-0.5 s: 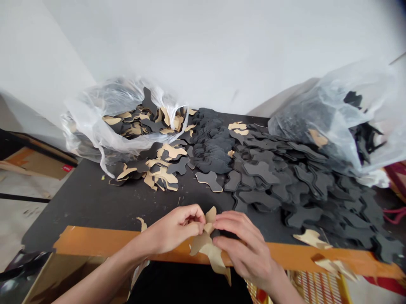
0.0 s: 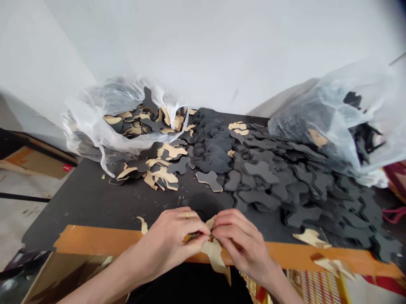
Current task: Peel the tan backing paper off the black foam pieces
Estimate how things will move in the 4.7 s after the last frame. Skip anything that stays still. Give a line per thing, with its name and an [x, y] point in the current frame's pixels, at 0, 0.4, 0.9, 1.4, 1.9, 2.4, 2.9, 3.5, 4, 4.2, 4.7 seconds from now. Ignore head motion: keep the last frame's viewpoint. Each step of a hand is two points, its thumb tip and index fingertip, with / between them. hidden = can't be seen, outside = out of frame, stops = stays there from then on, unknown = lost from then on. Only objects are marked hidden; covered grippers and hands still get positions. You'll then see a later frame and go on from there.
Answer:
black three-lobed foam piece: [209, 233] [210, 232] [209, 229] [205, 225] [211, 243] [204, 232] [199, 224] [202, 224] [200, 222] [202, 219] [201, 212]
left hand: [206, 234]/[210, 241] [199, 234]/[204, 243] [198, 228]/[200, 233] [196, 221]/[195, 225] [192, 218]/[201, 215] [194, 228]/[199, 215] [191, 222]/[192, 221] [190, 221]/[187, 224] [190, 224]/[191, 210] [192, 228]/[198, 218] [192, 217]/[201, 211]
right hand: [220, 234]/[214, 237] [219, 236]/[211, 238] [225, 243]/[213, 243] [226, 245]/[214, 246] [232, 250]/[222, 254] [217, 231]/[211, 231] [213, 233]/[201, 218] [214, 229]/[216, 213] [213, 221]/[210, 226] [211, 218]/[208, 221] [209, 217]/[205, 211]

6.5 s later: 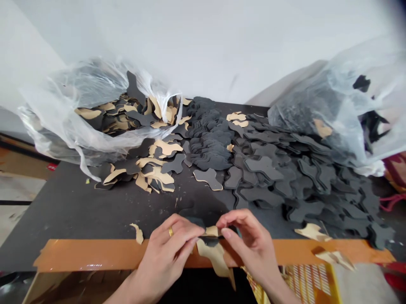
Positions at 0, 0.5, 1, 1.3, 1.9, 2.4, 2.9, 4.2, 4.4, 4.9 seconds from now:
black three-lobed foam piece: [210, 233] [210, 248] [212, 257] [206, 250] [203, 225] [203, 213] [201, 210] stops
left hand: [192, 234]/[205, 233] [197, 242]/[207, 249] [199, 249]/[211, 257] [194, 242]/[203, 248] [193, 234]/[185, 204] [192, 223]/[202, 217] [191, 220]/[201, 214] [191, 218]/[202, 210] stops
right hand: [224, 230]/[224, 226] [214, 240]/[217, 233] [213, 238]/[216, 232] [216, 252]/[217, 237] [214, 225]/[220, 217] [211, 215]/[212, 215] [209, 221]/[201, 216] [209, 219]/[202, 211] stops

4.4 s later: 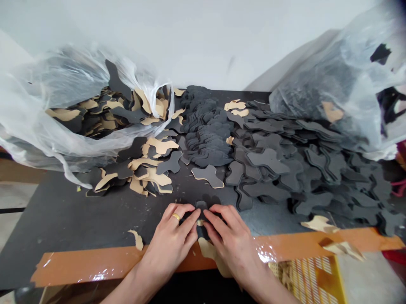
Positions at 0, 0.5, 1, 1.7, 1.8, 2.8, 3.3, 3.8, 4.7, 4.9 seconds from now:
black three-lobed foam piece: [202, 210] [201, 210] [202, 214] [198, 214] [200, 214] [210, 217] [212, 218] [213, 216] [210, 216] [207, 215]
left hand: [192, 220]/[202, 211] [192, 221]/[202, 211] [191, 222]/[204, 203] [177, 221]/[194, 211] [182, 223]/[198, 213] [191, 224]/[209, 218] [192, 222]/[210, 216] [194, 222]/[210, 219] [200, 221]/[204, 223] [199, 219]/[202, 223]
right hand: [210, 220]/[204, 212] [210, 221]/[203, 212] [209, 222]/[203, 212] [211, 223]/[203, 215] [211, 223]/[203, 215] [229, 218]/[218, 210] [232, 219]/[223, 204] [230, 221]/[223, 206] [225, 221]/[217, 210] [215, 226]/[209, 215]

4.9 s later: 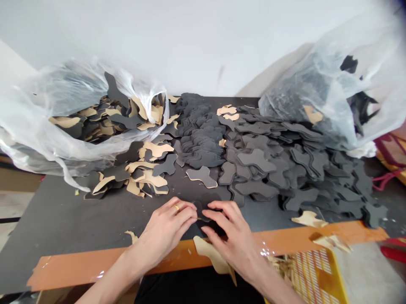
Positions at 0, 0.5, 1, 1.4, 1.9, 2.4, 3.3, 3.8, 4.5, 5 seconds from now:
black three-lobed foam piece: [201, 213] [189, 220] [192, 216] [186, 212] [181, 217] [179, 217] [199, 212] [198, 212] [192, 218] [196, 220]
tan backing paper strip: hidden hidden hidden hidden [190, 218] [190, 224] [225, 254] [220, 250] [220, 247] hidden
left hand: [193, 217]/[196, 221] [188, 220]/[196, 215] [188, 216]/[195, 214] [187, 209]/[194, 208] [187, 216]/[196, 210] [186, 215]/[194, 213] [189, 217]/[199, 217] [188, 218]/[198, 218] [182, 228]/[187, 228] [186, 220]/[195, 214]
right hand: [209, 224]/[203, 213] [202, 221]/[193, 221] [206, 224]/[200, 222] [202, 214]/[194, 214] [202, 213]/[193, 219] [200, 231]/[193, 241] [217, 223]/[208, 220] [216, 226]/[207, 221] [219, 230]/[206, 223] [206, 221]/[203, 224]

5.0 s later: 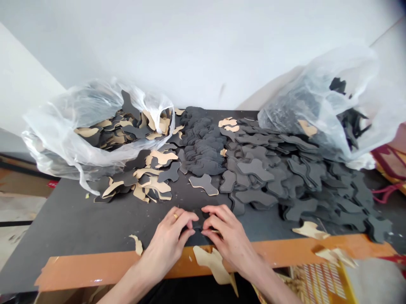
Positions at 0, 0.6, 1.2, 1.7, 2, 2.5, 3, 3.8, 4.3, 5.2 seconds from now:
black three-lobed foam piece: [199, 223] [199, 231] [205, 178] [209, 182] [203, 176] stops
black three-lobed foam piece: [204, 183] [204, 183] [204, 183] [204, 183] [196, 183] [190, 209] [196, 219] [196, 226] [209, 222] [207, 226]
tan backing paper strip: hidden hidden [285, 197] [294, 214] stops
lobed tan backing paper: hidden hidden hidden hidden hidden hidden hidden hidden [208, 239] [166, 167]
left hand: [189, 226]/[197, 220] [188, 234]/[202, 212] [201, 182]/[203, 170] [197, 182]/[201, 182] [188, 177]/[188, 173] [174, 211]/[174, 212] [180, 213]/[187, 217] [190, 228]/[198, 217] [194, 232]/[198, 227] [200, 224]/[202, 227]
right hand: [207, 227]/[204, 230] [209, 230]/[199, 231] [294, 180]/[288, 166] [218, 179]/[211, 175] [213, 168]/[209, 169] [208, 213]/[196, 208] [201, 223]/[193, 214] [209, 233]/[191, 223] [222, 217]/[211, 220] [217, 237]/[211, 218]

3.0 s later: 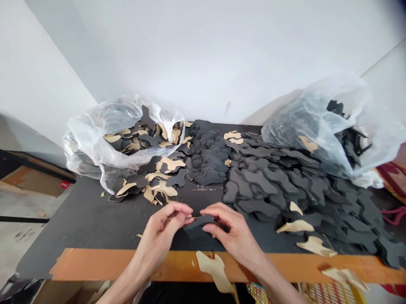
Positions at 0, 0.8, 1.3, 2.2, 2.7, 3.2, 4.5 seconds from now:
black three-lobed foam piece: [199, 224] [199, 231] [212, 227] [210, 231] [204, 235] [204, 229] [198, 220]
lobed tan backing paper: hidden hidden [210, 242] [175, 172] stops
left hand: [187, 213]/[193, 217] [194, 229]/[202, 219] [199, 231]/[203, 227] [204, 226]/[206, 229] [199, 231]/[202, 222] [201, 236]/[201, 238] [191, 224]/[188, 233]
right hand: [205, 226]/[198, 216] [213, 235]/[197, 222] [225, 219]/[215, 222] [219, 239]/[215, 220] [215, 236]/[216, 244] [214, 239]/[213, 245] [218, 253]/[207, 244]

